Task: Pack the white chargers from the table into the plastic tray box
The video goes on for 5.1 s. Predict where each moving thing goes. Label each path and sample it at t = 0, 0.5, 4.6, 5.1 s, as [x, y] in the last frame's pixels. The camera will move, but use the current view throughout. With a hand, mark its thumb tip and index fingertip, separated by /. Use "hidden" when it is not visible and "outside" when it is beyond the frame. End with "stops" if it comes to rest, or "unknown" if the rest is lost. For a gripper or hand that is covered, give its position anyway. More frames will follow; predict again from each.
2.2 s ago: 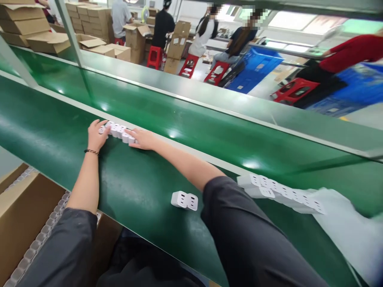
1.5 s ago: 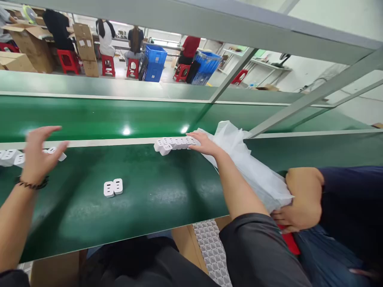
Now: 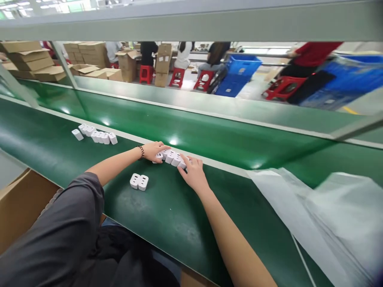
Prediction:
second bunch of white chargers: [171, 158] [120, 143] [99, 138] [99, 138]
white charger: hidden hidden outside [169, 227]
white charger: hidden hidden outside [181, 236]
white charger: hidden hidden outside [197, 249]
left hand: [160, 162]/[170, 147] [118, 147]/[123, 136] [193, 265]/[223, 266] [177, 260]/[195, 230]
right hand: [180, 166]/[180, 154] [131, 152]/[128, 141] outside [190, 242]/[172, 212]

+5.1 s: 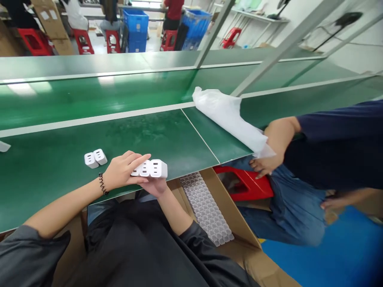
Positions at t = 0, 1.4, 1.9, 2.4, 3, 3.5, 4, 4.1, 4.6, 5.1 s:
white charger: hidden hidden hidden hidden [101, 169] [99, 168] [111, 160] [112, 159] [112, 157] [116, 156]
white charger: hidden hidden hidden hidden [108, 167] [109, 169] [118, 164] [118, 164] [121, 166] [122, 159]
white charger: [136, 170] [118, 169] [120, 169] [119, 170] [116, 167] [121, 168] [126, 168] [125, 168] [129, 167] [127, 164]
white charger: [145, 168] [126, 167] [127, 167] [128, 168] [125, 167] [128, 168] [132, 169] stops
white charger: [158, 168] [146, 164] [141, 168] [137, 170] [132, 170] [136, 172] [140, 173] [141, 174] [145, 172] [141, 174]
left hand: [148, 182]/[150, 156] [124, 177]/[124, 158] [125, 176]/[123, 160] [125, 175]/[123, 163] [118, 179]/[118, 154] [87, 161]/[86, 153] [115, 179]/[114, 177] [120, 181]/[117, 179] [151, 177]/[146, 169] [141, 177]/[142, 171]
right hand: [152, 167]/[135, 161] [143, 170]/[141, 162] [142, 172]/[135, 165] [136, 179]/[136, 157] [124, 181]/[120, 157] [109, 181]/[97, 170] [120, 172]/[113, 154] [124, 157]/[117, 146] [108, 159]/[111, 152] [119, 151]/[111, 159]

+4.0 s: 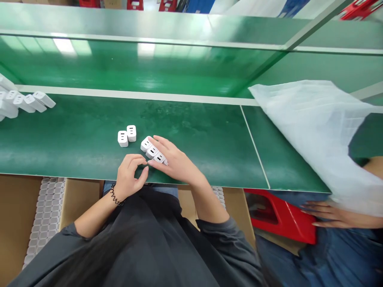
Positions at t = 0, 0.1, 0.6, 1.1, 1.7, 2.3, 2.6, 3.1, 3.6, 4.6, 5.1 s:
white charger: [146, 144] [147, 144] [145, 139] [150, 140] [173, 133] [180, 138] [181, 143] [181, 148] [181, 152] stops
white charger: [153, 151] [153, 151] [152, 152] [155, 146] [163, 137] [170, 141] [171, 143] [173, 151] stops
white charger: [160, 158] [159, 157] [160, 156] [160, 153] [159, 143] [163, 145] [163, 147] [162, 148] stops
white charger: [167, 161] [168, 162] [171, 161] [168, 161] [157, 153] [156, 150] [155, 151] [153, 147] stops
white charger: [176, 169] [177, 170] [180, 169] [174, 169] [151, 160] [146, 152] stops
left hand: [146, 166]/[146, 164] [150, 169]/[148, 166] [183, 175]/[181, 165] [172, 172]/[175, 165] [145, 162]/[162, 160] [156, 160]/[163, 132] [158, 166]/[159, 131] [150, 155]/[158, 133] [156, 157]/[159, 133] stops
right hand: [152, 159]/[148, 138] [162, 146]/[156, 130] [140, 142]/[144, 134] [155, 136]/[144, 142] [177, 146]/[168, 124] [176, 149]/[164, 134] [179, 151]/[165, 134] [176, 156]/[165, 139] [172, 163]/[162, 145] [173, 158]/[163, 142] [172, 161]/[162, 142]

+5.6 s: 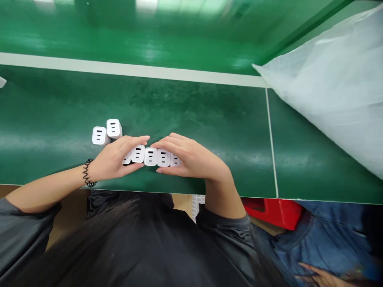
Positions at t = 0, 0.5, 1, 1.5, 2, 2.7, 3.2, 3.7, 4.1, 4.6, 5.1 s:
white charger: [175, 159] [176, 160] [173, 160] [173, 160] [173, 160] [173, 160] [173, 160] [173, 157] [163, 156] [159, 149] [159, 150]
white charger: [163, 158] [163, 159] [176, 123] [167, 125] [167, 125] [145, 125] [137, 122] [133, 119] stops
white charger: [151, 156] [150, 157] [152, 156] [152, 156] [152, 156] [152, 156] [152, 156] [152, 156] [150, 153] [145, 147] [145, 149]
white charger: [138, 154] [138, 154] [139, 153] [139, 153] [139, 153] [139, 153] [139, 153] [140, 154] [137, 151] [131, 149] [131, 150]
white charger: [127, 158] [126, 158] [121, 156] [121, 156] [122, 152] [127, 118] [126, 116] [122, 114] stops
left hand: [142, 163]/[149, 138] [142, 166]/[150, 138] [140, 185]/[147, 134] [126, 161]/[141, 122] [124, 153]/[145, 136] [128, 138]/[134, 119] [133, 141]/[142, 122] [147, 179]/[157, 142] [146, 162]/[152, 138] [141, 155]/[145, 135] [143, 160]/[145, 135]
right hand: [157, 170]/[151, 150] [159, 170]/[150, 148] [172, 132]/[176, 108] [175, 126]/[174, 107] [174, 126]/[168, 117] [167, 135]/[154, 124] [170, 147]/[159, 130] [174, 173]/[156, 148] [160, 170]/[147, 146] [156, 162]/[152, 140] [155, 162]/[152, 144]

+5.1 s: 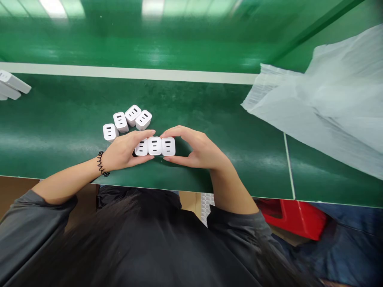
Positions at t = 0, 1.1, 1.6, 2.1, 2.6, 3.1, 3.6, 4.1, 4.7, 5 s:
white charger: [110, 132] [110, 132] [110, 132] [109, 126] [106, 122] stops
white charger: [168, 147] [166, 150] [162, 149] [162, 149] [162, 149] [153, 149] [153, 147] [152, 149] [129, 122] [104, 154]
white charger: [155, 146] [154, 148] [157, 128] [143, 119] stops
white charger: [141, 147] [142, 148] [139, 147] [139, 147] [139, 147] [141, 147] [141, 148] [139, 148] [121, 137] [98, 167]
white charger: [132, 115] [132, 115] [132, 115] [126, 111] [124, 104] stops
left hand: [152, 157]/[155, 133] [151, 160]/[157, 130] [145, 152]/[146, 120] [124, 133]/[125, 99] [137, 166]/[140, 135] [145, 159]/[150, 135] [149, 161]/[153, 135] [149, 160]/[152, 138] [108, 111]/[131, 115] [85, 154]/[97, 141]
right hand: [165, 158]/[162, 140] [160, 163]/[151, 148] [158, 135]/[158, 126] [158, 131]/[150, 125] [165, 162]/[159, 139] [154, 158]/[145, 141] [154, 158]/[147, 130] [156, 162]/[148, 128] [161, 148]/[156, 125] [161, 144]/[157, 132]

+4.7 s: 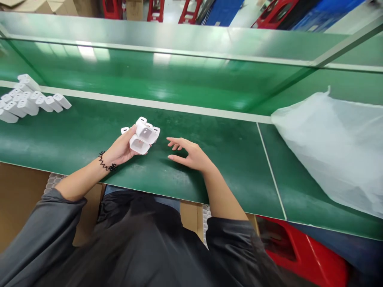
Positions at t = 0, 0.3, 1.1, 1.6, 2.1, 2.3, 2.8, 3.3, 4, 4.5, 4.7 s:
white charger: [136, 133] [136, 133] [136, 133] [140, 136] [141, 140] [141, 140] [135, 146] [129, 156] [131, 160] stops
white charger: [147, 134] [123, 156] [120, 160] stops
white charger: [139, 144] [117, 166] [107, 163] [109, 161] stops
left hand: [137, 125]/[149, 130] [115, 152]/[120, 146] [115, 161]/[108, 139] [132, 140]/[136, 129] [132, 139]/[138, 128] [132, 139]/[138, 129] [131, 133]/[134, 120] [107, 140]/[110, 121] [120, 169]/[119, 153] stops
right hand: [169, 157]/[166, 140] [169, 154]/[166, 145] [158, 149]/[158, 128] [138, 138]/[134, 129] [140, 140]/[139, 130] [140, 140]/[139, 131] [134, 149]/[130, 137] [128, 160]/[122, 149] [127, 166]/[121, 153] stops

